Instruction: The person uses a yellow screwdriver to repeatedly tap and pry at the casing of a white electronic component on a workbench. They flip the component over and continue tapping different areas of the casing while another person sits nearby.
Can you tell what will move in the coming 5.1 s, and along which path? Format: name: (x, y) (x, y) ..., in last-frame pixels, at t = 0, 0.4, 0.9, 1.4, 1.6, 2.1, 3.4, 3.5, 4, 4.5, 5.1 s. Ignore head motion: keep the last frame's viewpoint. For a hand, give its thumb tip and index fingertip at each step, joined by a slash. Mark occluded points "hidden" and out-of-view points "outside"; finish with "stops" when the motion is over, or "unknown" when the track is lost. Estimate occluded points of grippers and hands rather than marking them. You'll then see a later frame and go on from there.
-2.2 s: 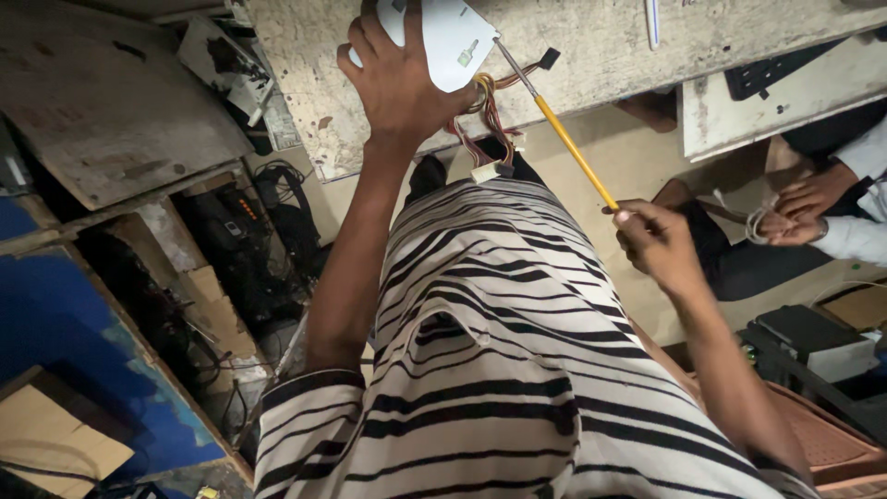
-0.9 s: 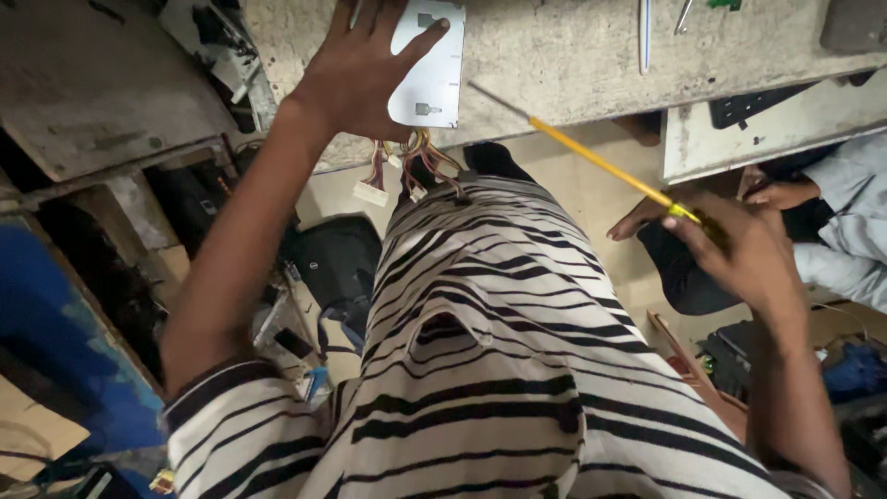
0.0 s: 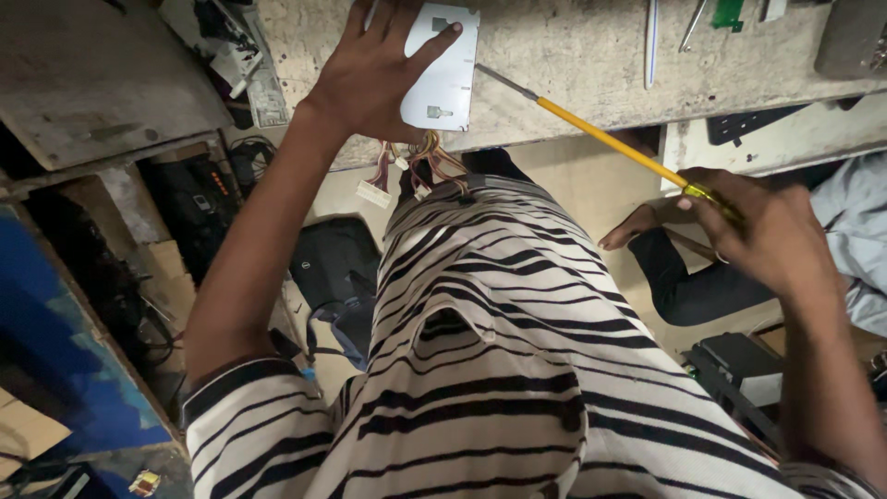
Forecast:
long yellow screwdriver: (613, 143) (625, 119) outside outside (616, 3) (645, 21) (540, 56) (516, 51) (552, 36) (584, 22) (551, 147)
white power supply box with wires: (420, 65) (424, 60) (439, 47) (439, 36) (433, 30) (450, 39) (447, 67) (445, 63) (431, 61) (430, 60) (424, 49)
left hand: (417, 138)/(454, 27) (420, 131)/(458, 19) (442, 120)/(474, 7) (458, 98)/outside (442, 101)/outside (462, 101)/outside (454, 138)/(477, 23) (455, 134)/(475, 17) (436, 131)/(451, 32) (439, 128)/(459, 15) (440, 109)/(445, 3)
right hand: (695, 206)/(695, 177) (724, 184)/(717, 158) outside (716, 14)/outside (725, 25)/(716, 1) (758, 29)/(753, 25) (653, 99)/(616, 63) (631, 78)/(604, 49) (479, 13)/(479, 13) outside (603, 244)/(599, 208)

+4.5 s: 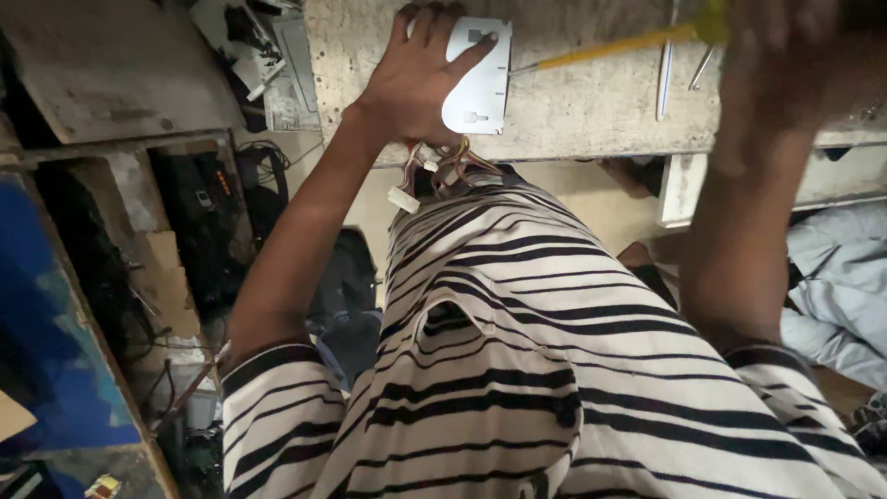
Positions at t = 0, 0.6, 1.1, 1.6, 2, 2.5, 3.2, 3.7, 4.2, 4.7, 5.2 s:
long yellow screwdriver: (617, 47) (572, 167) (562, 163) (553, 159) (601, 139) (554, 141) (597, 151) (619, 146) (585, 150) (607, 134) (575, 134)
white power supply box with wires: (456, 75) (450, 65) (459, 66) (472, 63) (476, 44) (475, 52) (498, 57) (496, 67) (493, 75) (496, 62) (497, 66)
left hand: (457, 143)/(490, 34) (459, 125)/(476, 22) (475, 130)/(484, 21) (488, 131)/(501, 19) (493, 117)/outside (501, 122)/(505, 9) (524, 127)/outside (519, 133)/(524, 5) (518, 144)/(521, 18) (520, 133)/(520, 5) (529, 130)/(523, 4)
right hand: outside/(852, 7) (621, 268)/(617, 231) (588, 254)/(593, 218) (562, 263)/(572, 217) (631, 232)/(631, 193) (556, 247)/(566, 198) (618, 257)/(630, 215) (654, 249)/(655, 205) (600, 262)/(608, 216) (639, 255)/(631, 209) (579, 228)/(592, 190)

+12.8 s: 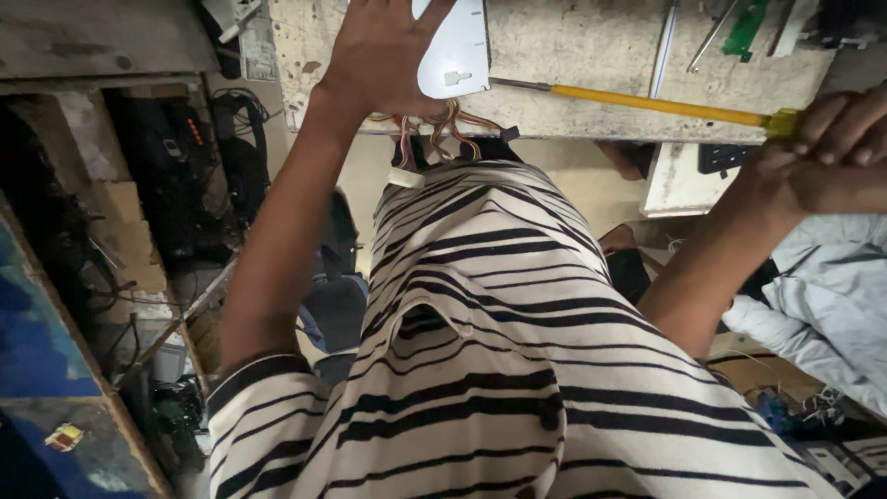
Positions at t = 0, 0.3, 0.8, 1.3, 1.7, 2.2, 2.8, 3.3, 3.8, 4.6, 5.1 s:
long yellow screwdriver: (660, 105) (656, 78) (537, 182) (629, 155) (620, 151) (574, 182) (617, 202) (571, 225) (540, 221) (602, 205) (575, 242)
white power supply box with wires: (430, 37) (423, 40) (426, 35) (431, 30) (432, 28) (431, 29) (449, 36) (461, 44) (456, 39) (468, 36) (470, 41)
left hand: (439, 102)/outside (435, 110)/outside (448, 100)/outside (439, 92)/outside (445, 96)/outside (447, 100)/outside (468, 110)/outside (474, 115)/outside (476, 112)/outside (480, 112)/outside (485, 112)/outside
right hand: outside/(864, 150) outside/(864, 71) (680, 359)/(634, 338) (796, 273)/(787, 260) (823, 259)/(780, 260) (668, 341)/(659, 334) (714, 319)/(706, 276) (601, 309)/(607, 278) (546, 304)/(557, 271) (649, 283)/(635, 261) (596, 325)/(597, 294)

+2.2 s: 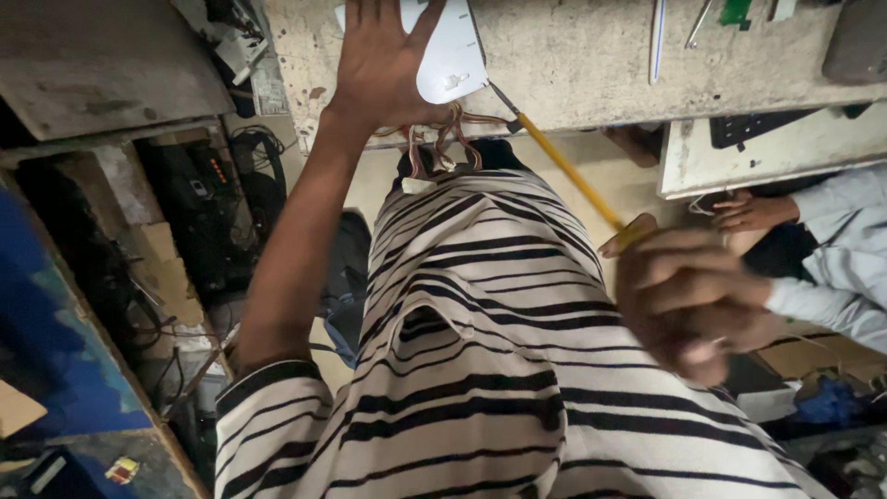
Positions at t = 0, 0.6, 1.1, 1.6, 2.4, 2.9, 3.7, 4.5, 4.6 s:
long yellow screwdriver: (571, 175) (623, 190) (580, 220) (548, 219) (611, 196) (586, 236) (587, 229) (583, 216) (573, 216)
white power supply box with wires: (417, 44) (435, 48) (447, 54) (442, 51) (453, 46) (456, 50) (461, 45) (463, 52) (463, 52)
left hand: (442, 110)/outside (462, 117)/outside (469, 121)/(470, 3) (471, 119)/outside (474, 118)/(481, 0) (480, 117)/outside (481, 116)/outside (482, 123)/outside (482, 122)/outside
right hand: (687, 327)/(677, 321) (740, 301)/(726, 257) (620, 302)/(623, 270) (564, 302)/(571, 268) (669, 270)/(651, 249) (617, 319)/(615, 287) (615, 313)/(615, 282) (610, 284)/(614, 266) (603, 282)/(601, 272)

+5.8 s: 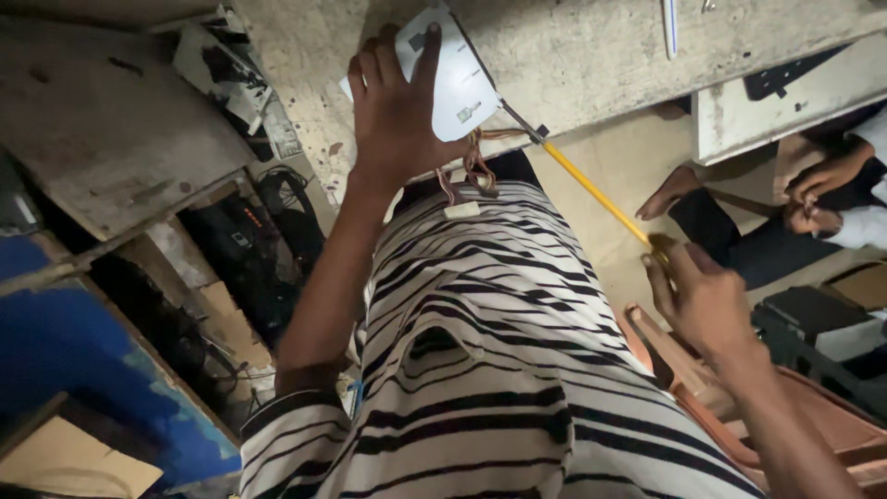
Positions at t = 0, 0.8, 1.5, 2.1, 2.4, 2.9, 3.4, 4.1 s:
long yellow screwdriver: (597, 194) (599, 190) (634, 177) (737, 188) (753, 127) (669, 162) (668, 138) (729, 104)
white power supply box with wires: (423, 86) (423, 87) (436, 87) (437, 74) (440, 75) (431, 85) (435, 86) (429, 80)
left hand: (466, 135)/(430, 27) (462, 141)/(436, 28) (492, 140)/(442, 31) (493, 110)/(438, 14) (421, 146)/(497, 65) (448, 88)/(397, 23) (458, 55)/(397, 13) (483, 40)/(396, 0)
right hand: (651, 262)/(661, 240) (675, 260)/(675, 254) (702, 239)/(700, 234) (846, 258)/(840, 225) (825, 210)/(821, 199) (774, 221)/(781, 183) (782, 197)/(783, 163) outside

